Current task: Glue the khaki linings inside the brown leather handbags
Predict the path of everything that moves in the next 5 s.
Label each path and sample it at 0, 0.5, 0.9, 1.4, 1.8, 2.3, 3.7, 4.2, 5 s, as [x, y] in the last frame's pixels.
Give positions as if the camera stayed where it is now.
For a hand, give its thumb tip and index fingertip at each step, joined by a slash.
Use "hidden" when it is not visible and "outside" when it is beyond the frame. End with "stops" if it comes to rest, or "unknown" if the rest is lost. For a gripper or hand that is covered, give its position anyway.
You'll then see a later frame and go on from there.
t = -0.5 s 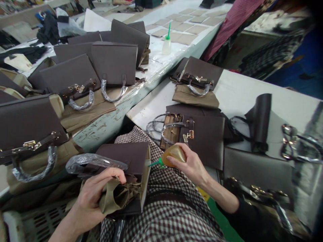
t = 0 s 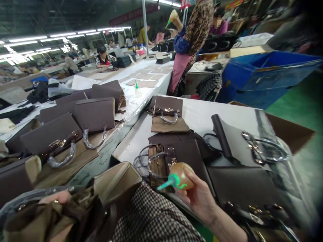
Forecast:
amber glue bottle with green nozzle: [181, 177] [221, 176] [226, 171] [210, 188] hidden outside [148, 173] [152, 163] [117, 173]
brown leather handbag with khaki lining: [137, 148] [149, 114] [153, 116] stops
brown leather handbag with khaki lining: [184, 158] [184, 158] [185, 165] [188, 156] [114, 182] outside [138, 219] [138, 221] outside
right hand: [184, 170]/[175, 175] [228, 171]/[209, 166] [233, 168]/[212, 163] [212, 172]/[192, 181] unknown

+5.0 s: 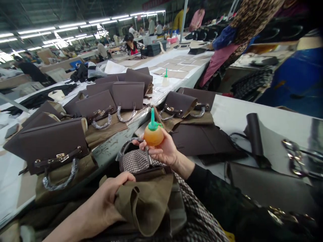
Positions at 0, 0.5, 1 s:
amber glue bottle with green nozzle: [154, 135] [190, 160] [186, 166]
brown leather handbag with khaki lining: [151, 195] [155, 186] [152, 185]
left hand: [137, 207]/[133, 199] [131, 171]/[126, 177] [135, 170]/[141, 166]
right hand: [158, 126]/[146, 134] [191, 148]/[176, 160] [187, 154]/[175, 159]

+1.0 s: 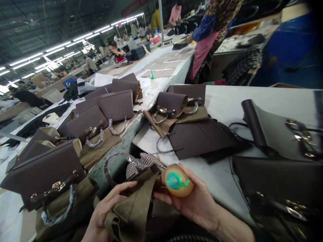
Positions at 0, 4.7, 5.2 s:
amber glue bottle with green nozzle: [178, 182] [188, 170] [180, 161]
brown leather handbag with khaki lining: [144, 212] hidden [133, 214]
right hand: [178, 166]/[166, 174] [180, 172]/[183, 154] [175, 166]/[178, 151]

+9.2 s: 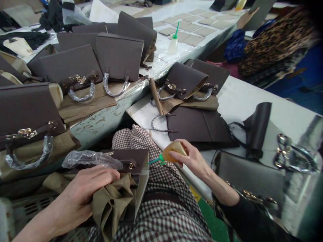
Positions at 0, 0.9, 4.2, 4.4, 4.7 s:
amber glue bottle with green nozzle: [174, 152] [176, 163] [171, 154] [167, 150] [167, 152]
brown leather handbag with khaki lining: hidden [117, 185] [88, 184] [93, 173] [111, 163]
right hand: [170, 152]/[172, 146] [172, 160]/[173, 158] [179, 137]/[164, 139] [172, 133]/[160, 134] [172, 133]/[155, 137]

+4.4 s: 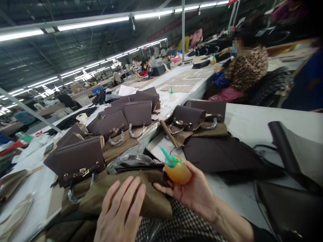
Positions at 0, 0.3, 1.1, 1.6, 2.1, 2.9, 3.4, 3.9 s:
amber glue bottle with green nozzle: [178, 171] [177, 170] [180, 171] [168, 168] [176, 163] [163, 171] [157, 163] [172, 152]
brown leather handbag with khaki lining: [134, 188] [143, 182] [151, 202] [155, 197] [156, 195] [158, 203] [160, 205] [159, 197]
right hand: [178, 158]/[171, 160] [177, 157]/[167, 161] [180, 158]/[169, 167] [168, 155]/[154, 169] [177, 152]/[162, 165] [166, 158]/[154, 164] [161, 151]/[150, 156] [172, 142]/[163, 148]

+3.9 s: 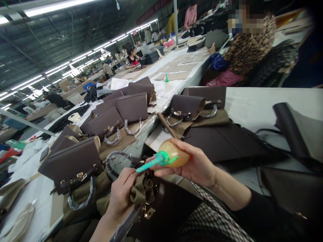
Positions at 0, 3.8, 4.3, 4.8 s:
amber glue bottle with green nozzle: [173, 154] [188, 162] [186, 155] [186, 158]
brown leather handbag with khaki lining: [161, 208] [139, 207] [147, 207] [153, 207]
left hand: [141, 185]/[143, 178] [135, 161]/[134, 166] unknown
right hand: [172, 142]/[162, 149] [181, 167]/[183, 150] [180, 161]/[182, 147] [182, 165]/[181, 150]

